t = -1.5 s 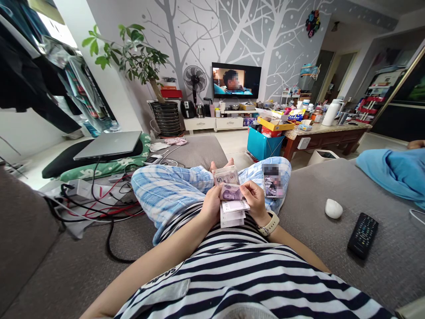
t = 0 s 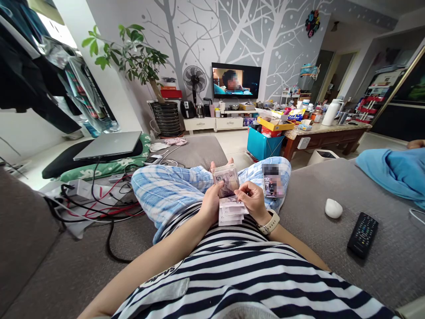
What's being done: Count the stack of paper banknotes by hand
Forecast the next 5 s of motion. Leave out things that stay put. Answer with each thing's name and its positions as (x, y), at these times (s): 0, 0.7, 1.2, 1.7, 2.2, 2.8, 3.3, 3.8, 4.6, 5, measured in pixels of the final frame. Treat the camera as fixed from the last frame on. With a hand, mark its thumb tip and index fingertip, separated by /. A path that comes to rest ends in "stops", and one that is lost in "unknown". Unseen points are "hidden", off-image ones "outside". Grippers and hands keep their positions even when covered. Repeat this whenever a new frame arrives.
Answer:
right hand: (235, 191)/(240, 196) (226, 205)/(238, 174) (233, 193)/(238, 174) (238, 185)/(242, 192) (239, 190)/(242, 195) (241, 191)/(240, 196) (241, 191)/(240, 197) (241, 191)/(240, 198) (242, 186)/(244, 194) (240, 185)/(243, 193)

